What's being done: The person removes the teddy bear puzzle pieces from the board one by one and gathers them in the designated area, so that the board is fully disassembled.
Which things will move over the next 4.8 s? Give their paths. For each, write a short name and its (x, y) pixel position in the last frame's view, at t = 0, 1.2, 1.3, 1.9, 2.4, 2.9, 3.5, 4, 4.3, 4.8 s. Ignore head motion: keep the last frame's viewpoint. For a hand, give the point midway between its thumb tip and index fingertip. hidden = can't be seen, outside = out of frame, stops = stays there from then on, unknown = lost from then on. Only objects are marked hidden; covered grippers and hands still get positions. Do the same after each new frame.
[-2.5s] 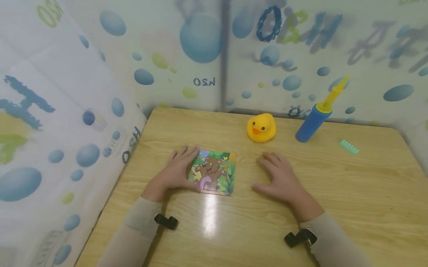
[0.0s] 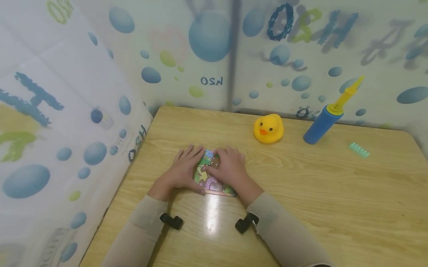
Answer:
blue and green corner puzzle piece: (208, 156) (208, 156) (208, 156) (208, 157) (208, 157) (207, 157) (206, 157) (206, 158) (208, 156) (217, 156)
right hand: (205, 161) (205, 161) (205, 161) (205, 162) (209, 158) (204, 158) (204, 158) (204, 156) (207, 158) (218, 158)

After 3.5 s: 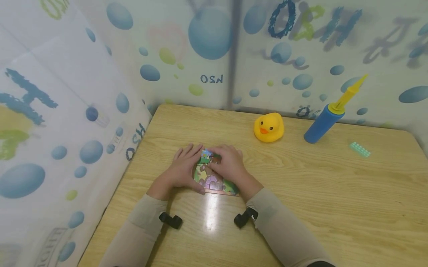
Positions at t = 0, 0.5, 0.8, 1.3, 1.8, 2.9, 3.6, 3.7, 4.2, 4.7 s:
blue and green corner puzzle piece: (206, 156) (206, 157) (208, 155) (217, 155) (230, 157) (257, 158) stops
right hand: (203, 157) (204, 155) (207, 157) (217, 157) (228, 159) (258, 160) (257, 160) (257, 160) (257, 160) (251, 157)

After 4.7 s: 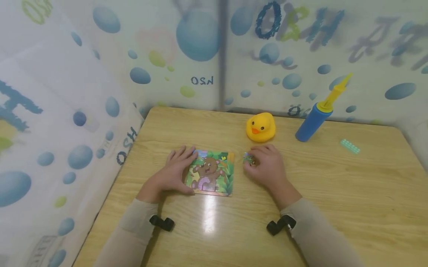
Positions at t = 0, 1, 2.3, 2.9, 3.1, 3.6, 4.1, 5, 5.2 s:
brown bear head puzzle piece: (213, 157) (213, 157) (213, 157) (213, 161) (213, 160) (213, 163) (213, 162) (225, 162) (230, 162)
right hand: (243, 157) (213, 159) (211, 164) (212, 166) (212, 166) (211, 167) (212, 165) (225, 166) (232, 164)

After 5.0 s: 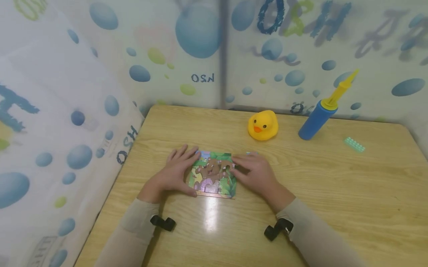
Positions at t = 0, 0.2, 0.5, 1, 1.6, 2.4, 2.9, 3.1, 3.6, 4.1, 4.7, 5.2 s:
brown bear head puzzle piece: (226, 162) (232, 162) (244, 160) (269, 158) (275, 160) stops
right hand: (227, 165) (234, 164) (245, 163) (269, 161) (275, 160) (275, 160) (266, 160) (257, 161) (231, 166) (225, 163) stops

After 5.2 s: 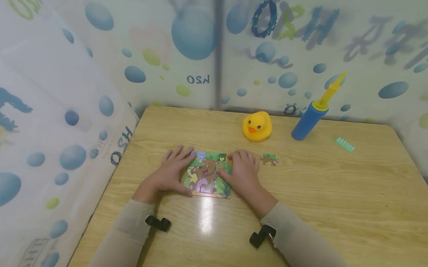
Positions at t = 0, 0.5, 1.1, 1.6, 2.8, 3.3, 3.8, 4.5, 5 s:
green corner puzzle piece with yellow butterfly: (223, 159) (222, 160) (222, 161) (227, 161) (238, 162) (244, 164) (264, 165) (268, 171) (271, 174)
right hand: (219, 164) (220, 161) (218, 163) (227, 161) (238, 161) (244, 163) (264, 166) (269, 172) (274, 176)

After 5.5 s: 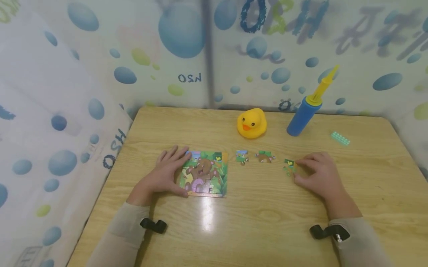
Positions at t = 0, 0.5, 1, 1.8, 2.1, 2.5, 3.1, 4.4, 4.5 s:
right hand: (293, 169) (298, 160) (298, 158) (249, 163) (232, 167) (213, 172) (191, 175) stops

